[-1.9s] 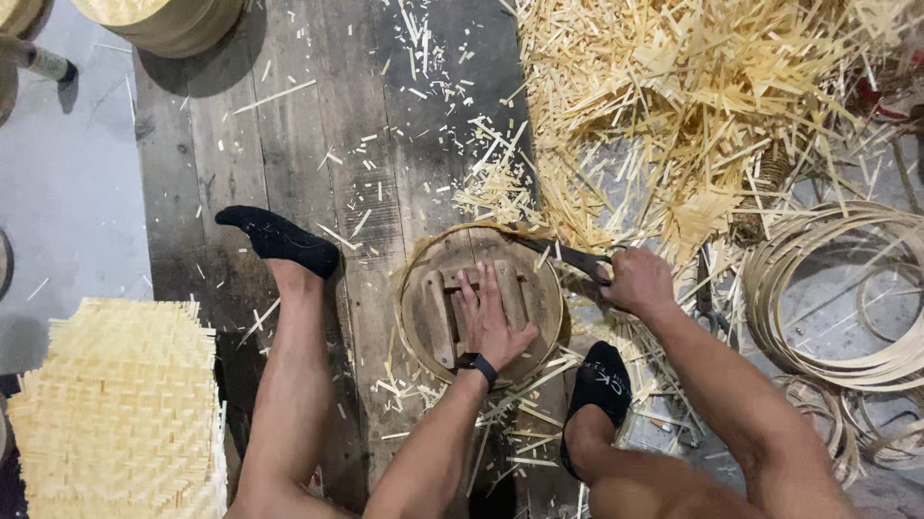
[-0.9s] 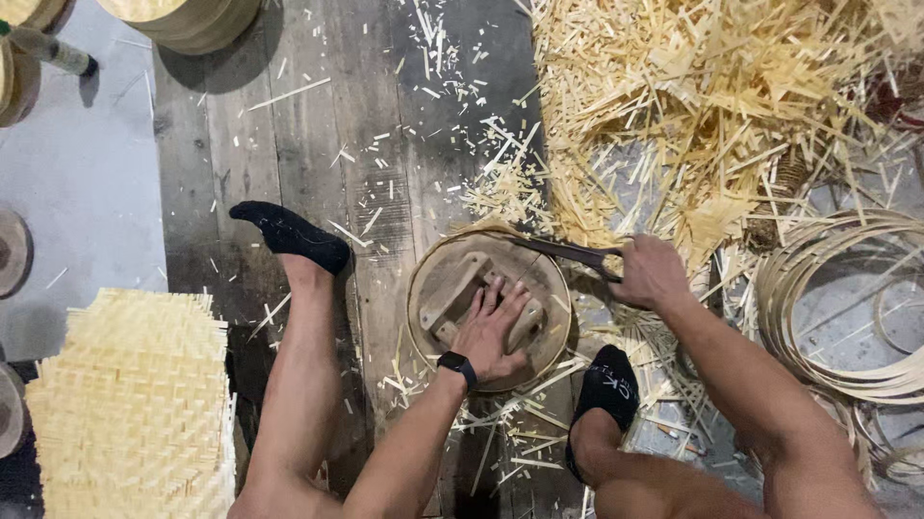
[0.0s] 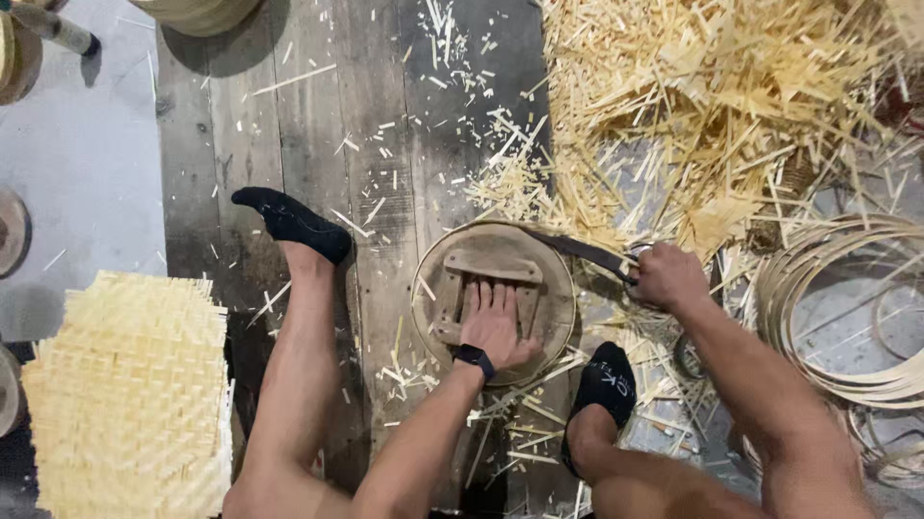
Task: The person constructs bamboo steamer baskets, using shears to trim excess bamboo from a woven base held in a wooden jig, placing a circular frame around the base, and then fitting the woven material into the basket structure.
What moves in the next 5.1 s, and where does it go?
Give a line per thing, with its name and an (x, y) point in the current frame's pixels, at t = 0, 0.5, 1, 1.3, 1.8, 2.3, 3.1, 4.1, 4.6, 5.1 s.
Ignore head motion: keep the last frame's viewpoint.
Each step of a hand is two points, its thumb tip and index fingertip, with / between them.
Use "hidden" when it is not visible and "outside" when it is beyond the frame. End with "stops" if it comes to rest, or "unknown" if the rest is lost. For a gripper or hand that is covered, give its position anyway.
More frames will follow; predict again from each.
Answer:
large black shears: (592, 254) (593, 257) (593, 259) (563, 247) (562, 255) (659, 196) (706, 229) stops
round wooden jig with handle frame: (494, 303) (499, 311) (494, 310) (497, 309) (493, 317) (492, 318) (506, 324) (499, 312) (516, 291) (515, 308)
round woven bamboo tray: (494, 303) (502, 310) (497, 310) (500, 310) (495, 317) (496, 316) (522, 314) (497, 313) (513, 299) (524, 323)
left hand: (535, 339)/(507, 286) (519, 366)/(515, 301) (497, 369)/(516, 310) (499, 362)/(518, 313) (481, 375)/(516, 331) (513, 352)/(508, 336) (551, 265)/(544, 256) (426, 330)/(426, 333) (496, 368)/(495, 362) (461, 343)/(460, 347)
right hand: (627, 281)/(643, 270) (630, 284)/(644, 270) (629, 289)/(646, 284) (587, 271)/(610, 248) (585, 276)/(616, 261) (665, 241)/(714, 238) (570, 313)/(580, 314) (572, 333)/(577, 332) (586, 328)/(590, 329) (586, 321)/(597, 303)

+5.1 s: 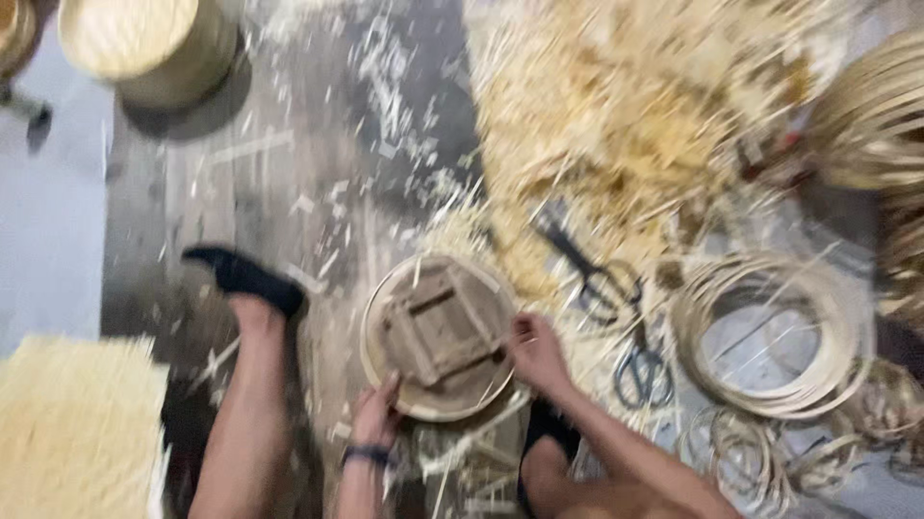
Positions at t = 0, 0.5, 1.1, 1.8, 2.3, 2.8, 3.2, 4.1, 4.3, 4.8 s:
round wooden jig with handle frame: (440, 334) (494, 307) (543, 345) (502, 301) (420, 316) (430, 305) (430, 305) (430, 305) (430, 305) hidden
round woven bamboo tray: (440, 337) (468, 289) (399, 286) (298, 34) stops
woven bamboo mat: (75, 432) (75, 432) (75, 432) (75, 432) (75, 432) (75, 432) (75, 432) (221, 260) (471, 322) (445, 300)
left hand: (392, 376)/(391, 382) (444, 340)/(418, 303) (405, 344)/(413, 341) (255, 327)/(247, 335) (283, 274)/(280, 278) (274, 269)/(274, 270) (273, 269)/(276, 268) (271, 379)/(289, 366) (413, 397)/(416, 372) (374, 325)/(339, 323)
right hand: (504, 340)/(513, 323) (482, 297)/(472, 281) (578, 313)/(544, 313) (577, 305)/(546, 298) (482, 355)/(475, 363) (494, 365)/(488, 372) (493, 367)/(486, 373) (531, 329)/(524, 351) (571, 305)/(546, 304) (526, 310)/(530, 308)

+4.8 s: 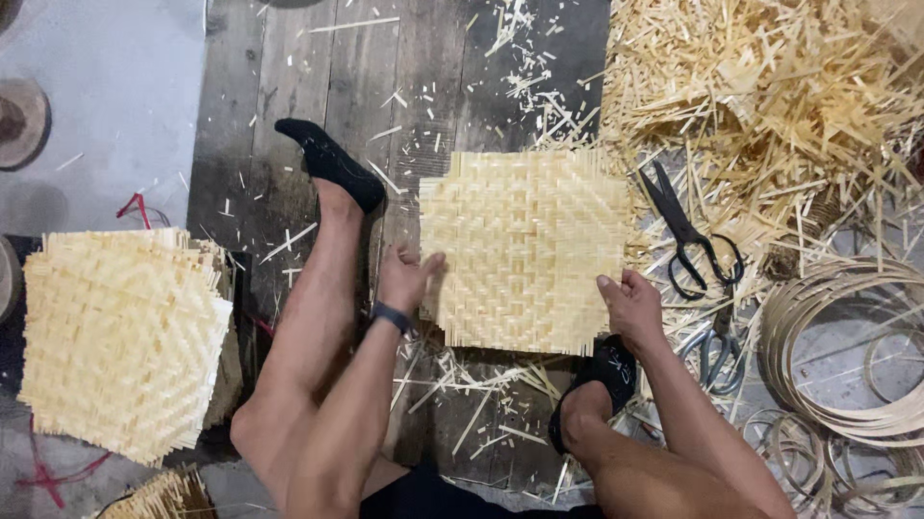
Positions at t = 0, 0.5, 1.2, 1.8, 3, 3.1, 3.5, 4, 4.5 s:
woven bamboo mat: (525, 251) (510, 237) (502, 245) (513, 236) stops
thin bamboo hoop: hidden hidden hidden (862, 355) (642, 262) (643, 284) (612, 278) (580, 246) (514, 213)
left hand: (440, 257)/(404, 247) (431, 252)/(412, 247) (423, 262)/(405, 246) (473, 296)/(444, 255) (481, 186)/(513, 198) (474, 202)/(507, 214) (440, 225)/(453, 252) (416, 237)/(426, 271) (416, 216)/(410, 204)
right hand: (599, 281)/(602, 280) (510, 291)/(514, 248) (500, 294)/(501, 252) (760, 358)/(810, 359) (890, 366)/outside (890, 274)/(841, 241) (820, 194)/(825, 242) (768, 213)/(746, 264) (611, 215)/(616, 204)

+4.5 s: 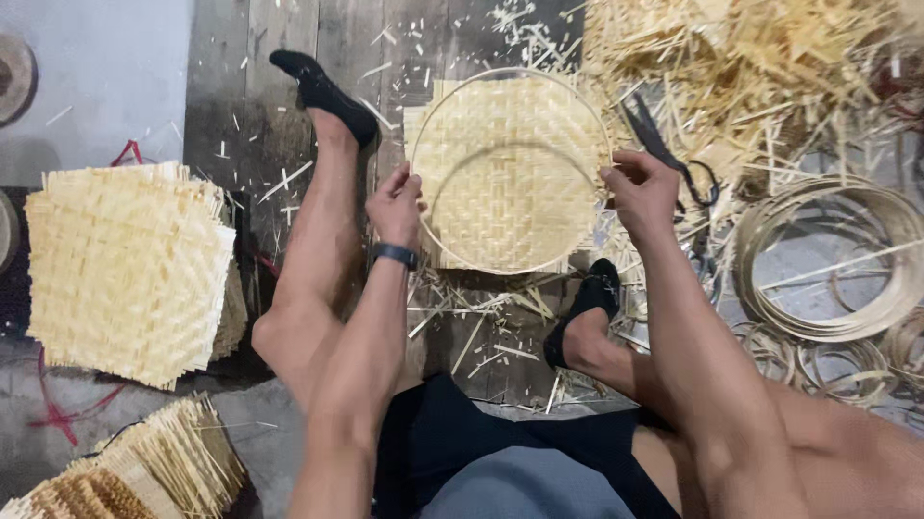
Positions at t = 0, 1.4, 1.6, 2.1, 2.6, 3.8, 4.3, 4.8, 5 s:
woven bamboo mat: (505, 176) (505, 176) (505, 176) (513, 174) (515, 178) (506, 211) (501, 204) (500, 189) (504, 190)
thin bamboo hoop: (511, 170) (510, 184) (514, 182) (512, 190) (509, 187) (506, 212) (502, 207) (500, 191) (504, 191)
left hand: (415, 176)/(409, 164) (428, 188)/(424, 180) (428, 190)/(423, 180) (506, 104)/(498, 82) (501, 98)/(502, 90) (515, 105)/(491, 123) (449, 120)/(443, 151) (424, 129)/(426, 150) (418, 132)/(415, 155)
right hand: (606, 169)/(611, 159) (588, 179)/(596, 176) (592, 179)/(598, 175) (463, 268)/(458, 216) (464, 266)/(460, 226) (565, 134)/(566, 174) (566, 134)/(567, 167) (576, 129)/(581, 145) (638, 129)/(630, 137)

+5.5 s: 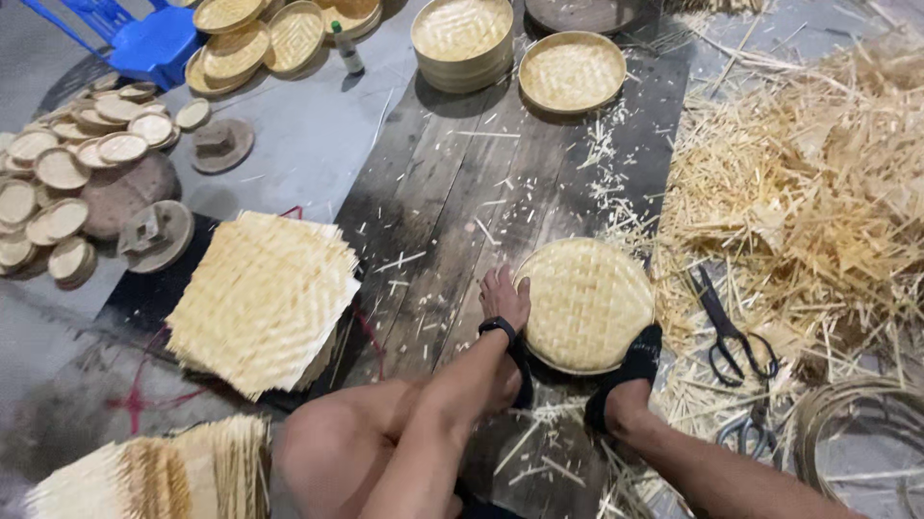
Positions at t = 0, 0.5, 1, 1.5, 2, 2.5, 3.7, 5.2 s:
large black shears: (725, 327) (725, 327) (725, 327) (710, 359) (684, 380) (643, 356) (639, 335) (620, 329)
round wooden jig with handle frame: hidden hidden (565, 349) (561, 363) (554, 346) (555, 352) (556, 361) (547, 367)
woven bamboo mat: (583, 304) (551, 343) (562, 365) (560, 364) (553, 347) (553, 353) (554, 362) (546, 368)
thin bamboo hoop: (583, 307) (551, 344) (563, 364) (561, 363) (554, 346) (555, 352) (556, 361) (547, 367)
left hand: (526, 283)/(505, 266) (476, 303)/(473, 313) (455, 296)/(484, 298) (548, 330)/(506, 313) (593, 366)/(562, 316) (592, 380)/(570, 320) (563, 408)/(587, 361) (551, 421)/(561, 368)
right hand: (745, 377)/(730, 379) (650, 359)/(642, 367) (690, 353)/(653, 349) (682, 405)/(700, 402) (665, 432)/(683, 433) (633, 401)/(662, 405) (632, 379)/(658, 375) (618, 365)/(642, 351)

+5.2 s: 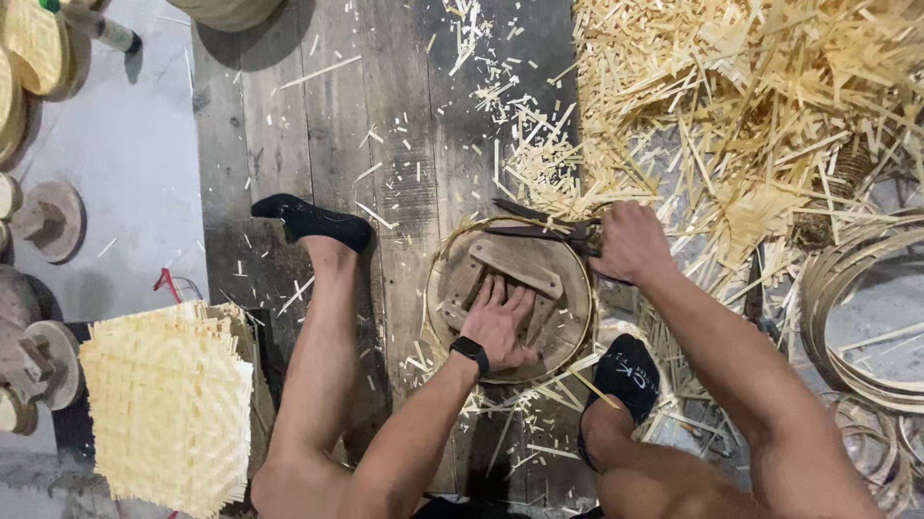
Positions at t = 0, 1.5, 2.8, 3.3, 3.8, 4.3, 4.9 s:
large black shears: (566, 234) (569, 238) (606, 243) (606, 246) (609, 222) (685, 220) (685, 220)
left hand: (534, 356)/(526, 290) (541, 354)/(539, 274) (551, 366)/(528, 293) (527, 376)/(533, 307) (516, 381)/(530, 314) (533, 217)/(519, 226) (496, 216)/(498, 222)
right hand: (593, 253)/(617, 220) (589, 260)/(622, 241) (633, 273)/(655, 255) (637, 271)/(658, 258) (645, 245)/(659, 251) (610, 291)/(609, 288) (584, 299)/(593, 300)

